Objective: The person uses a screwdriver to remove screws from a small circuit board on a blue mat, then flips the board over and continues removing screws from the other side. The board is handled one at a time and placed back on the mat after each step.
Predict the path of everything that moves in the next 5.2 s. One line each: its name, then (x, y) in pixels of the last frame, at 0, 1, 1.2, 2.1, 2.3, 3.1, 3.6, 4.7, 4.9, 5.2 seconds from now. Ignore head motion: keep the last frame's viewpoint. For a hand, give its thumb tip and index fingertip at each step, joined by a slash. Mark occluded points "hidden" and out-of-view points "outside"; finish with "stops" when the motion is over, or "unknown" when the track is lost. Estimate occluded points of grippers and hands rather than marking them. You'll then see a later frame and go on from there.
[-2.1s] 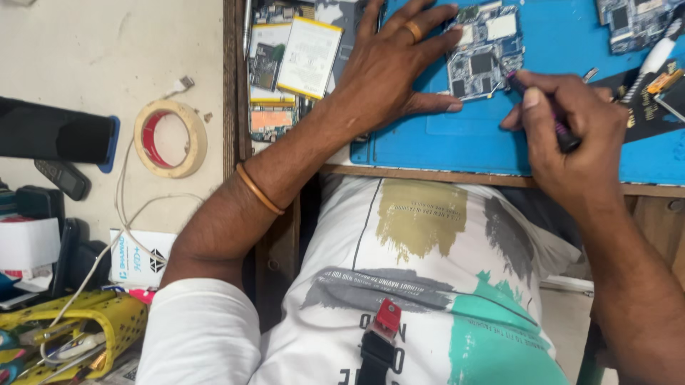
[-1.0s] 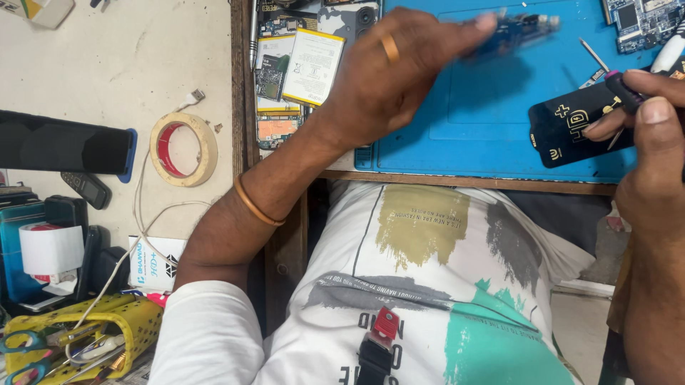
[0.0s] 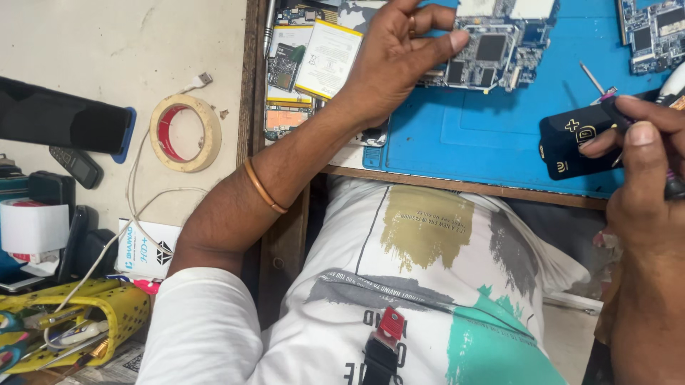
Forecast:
small blue circuit board: (497, 37) (509, 59) (510, 62) (499, 77) (498, 77) (497, 75) (496, 64) stops
pink and black screwdriver: (628, 126) (607, 135) (608, 136) (562, 154) (547, 157) (502, 159) (520, 143) (535, 128) (520, 133) (523, 124)
left hand: (456, 43)/outside (473, 70)/outside (474, 73)/outside (474, 99)/(489, 27) (469, 119)/(476, 66) (463, 115)/(468, 73) (474, 105)/(479, 53) stops
right hand: (642, 134)/(622, 116) (613, 131)/(599, 119) (612, 130)/(599, 118) (550, 149)/(551, 126) (529, 155)/(532, 136) (493, 152)/(497, 132) (514, 140)/(512, 123) (529, 117)/(520, 106) (515, 127)/(512, 109) (513, 116)/(512, 103)

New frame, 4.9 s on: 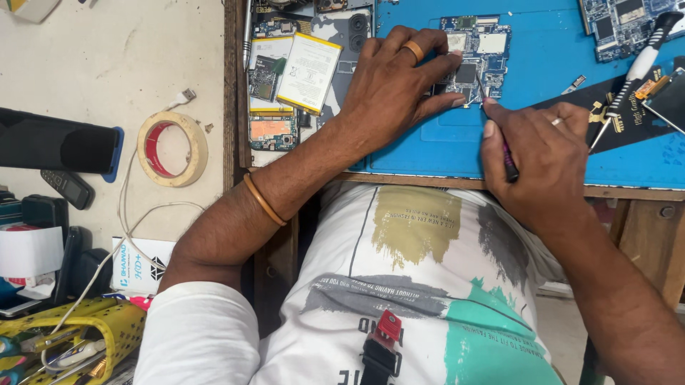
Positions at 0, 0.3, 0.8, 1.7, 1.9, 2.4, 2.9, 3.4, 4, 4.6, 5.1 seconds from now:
small blue circuit board: (474, 61) (471, 62) (476, 57) (475, 61) (475, 60) (476, 61) (472, 61) (473, 58) (472, 60) (473, 56) (472, 94)
pink and black screwdriver: (499, 133) (501, 124) (516, 123) (503, 126) (520, 124) (515, 118) (513, 126) (504, 116) (511, 131) (523, 133) (525, 132)
left hand: (459, 103)/(454, 60) (458, 104)/(454, 59) (459, 103)/(454, 60) (459, 105)/(453, 62) (460, 103)/(454, 59) (459, 107)/(454, 63) (460, 105)/(453, 60) (458, 106)/(453, 67) (459, 105)/(452, 65) (458, 102)/(453, 62) (452, 143)/(453, 97)
right hand: (493, 126)/(489, 109) (490, 117)/(488, 103) (511, 111)/(502, 104) (493, 121)/(489, 106) (515, 110)/(504, 100) (512, 115)/(504, 103) (509, 120)/(502, 107) (494, 116)/(489, 101) (502, 112)/(494, 103) (521, 124)/(512, 115) (493, 137)/(501, 119)

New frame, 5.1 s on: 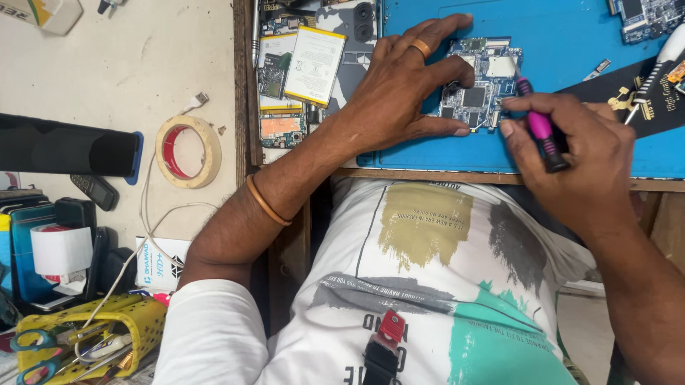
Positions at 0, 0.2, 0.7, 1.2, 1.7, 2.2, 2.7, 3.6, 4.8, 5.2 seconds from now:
small blue circuit board: (483, 83) (481, 84) (491, 93) (491, 97) (495, 95) (470, 69) (465, 75) (451, 84) (457, 75) (457, 79)
pink and black screwdriver: (537, 119) (543, 109) (568, 119) (568, 126) (579, 122) (571, 161) (564, 161) (557, 154) (563, 157) (558, 161)
left hand: (463, 134)/(463, 88) (463, 132)/(450, 98) (467, 105)/(464, 58) (469, 108)/(466, 72) (476, 119)/(493, 45) (473, 96)/(474, 32) (470, 106)/(473, 58) (469, 119)/(467, 73) (470, 110)/(465, 74) (469, 112)/(464, 75)
right hand: (503, 126)/(512, 106) (514, 123)/(523, 102) (524, 128)/(546, 101) (524, 139)/(547, 112) (542, 134)/(562, 109) (576, 156)/(559, 143) (560, 146)/(546, 131) (567, 142)/(536, 132) (568, 151)/(546, 128) (559, 159)/(540, 133)

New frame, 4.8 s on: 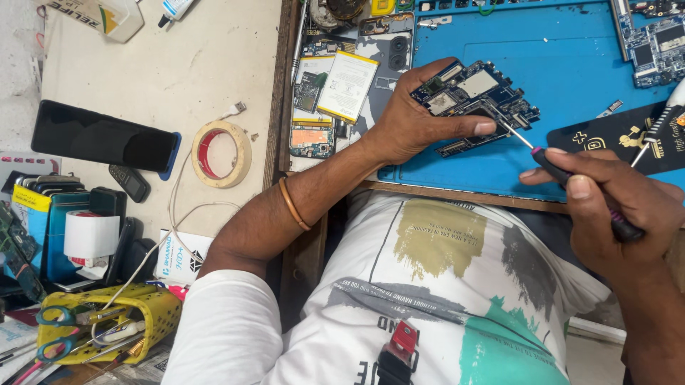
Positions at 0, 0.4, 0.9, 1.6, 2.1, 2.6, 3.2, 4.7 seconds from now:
pink and black screwdriver: (572, 180) (567, 183) (570, 177) (577, 168) (579, 172) (578, 164) (571, 174) (580, 165)
left hand: (487, 134)/(484, 102) (486, 136)/(483, 103) (487, 139)/(482, 106) (483, 136)/(485, 98) (485, 145)/(486, 113) (483, 133)/(488, 96) (480, 115)/(486, 82) (487, 138)/(490, 104)
right hand: (577, 174)/(557, 153) (568, 181)/(551, 158) (580, 166)/(552, 154) (588, 162)/(559, 152) (591, 160)/(556, 161) (593, 152)/(559, 154) (572, 164)/(556, 145) (593, 149)/(559, 153)

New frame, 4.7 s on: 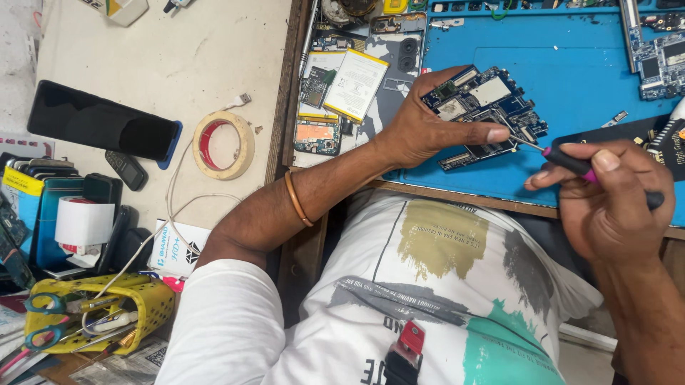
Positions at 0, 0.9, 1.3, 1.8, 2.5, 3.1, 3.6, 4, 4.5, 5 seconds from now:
pink and black screwdriver: (584, 171) (585, 172) (589, 189) (580, 190) (583, 177) (584, 175) (563, 195) (584, 178) (595, 171) (571, 170)
left hand: (498, 140)/(503, 107) (501, 146)/(503, 114) (490, 110)/(498, 88) (495, 123)/(500, 97) (497, 139)/(500, 112) (498, 143)/(501, 114) (498, 139)/(498, 114) (496, 142)/(499, 114) (491, 111)/(502, 97) (485, 93)/(500, 84)
right hand: (598, 156)/(564, 159) (601, 161)/(566, 164) (592, 179)/(577, 161) (580, 178)/(566, 162) (596, 168)/(569, 163) (602, 164)/(566, 167) (568, 184)/(554, 172) (602, 172)/(571, 176) (623, 166)/(588, 172) (551, 174)/(553, 159)

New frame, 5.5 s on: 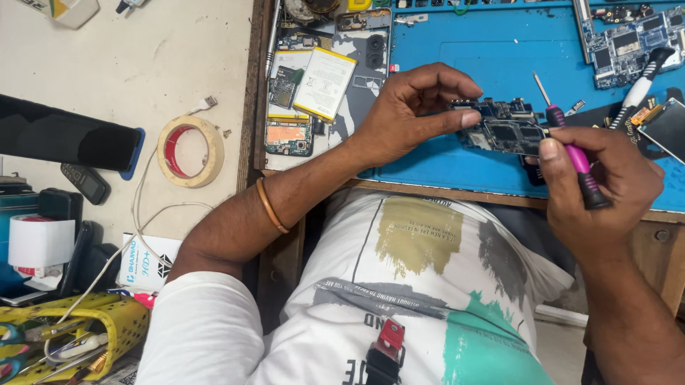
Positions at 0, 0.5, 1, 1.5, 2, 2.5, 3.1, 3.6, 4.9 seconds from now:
small blue circuit board: (501, 126) (494, 155) (485, 168) (484, 168) (488, 152) (410, 67) (458, 91) (464, 97) (474, 125)
pink and black screwdriver: (568, 145) (559, 153) (547, 167) (546, 168) (541, 154) (535, 179) (528, 215) (540, 170) (611, 128)
left hand: (467, 121)/(475, 99) (480, 150)/(498, 140) (484, 143)/(485, 166) (478, 147)/(478, 168) (480, 165)/(486, 154) (402, 74)/(407, 62) (449, 102)/(454, 83) (449, 104)/(469, 92) (440, 144)/(459, 106)
right hand: (548, 145)/(557, 141) (542, 149)/(543, 143) (523, 176)/(524, 168) (517, 176)/(520, 169) (517, 161)/(527, 153) (515, 302)/(511, 261) (513, 227)/(518, 184) (519, 175)/(526, 154) (569, 140)/(583, 132)

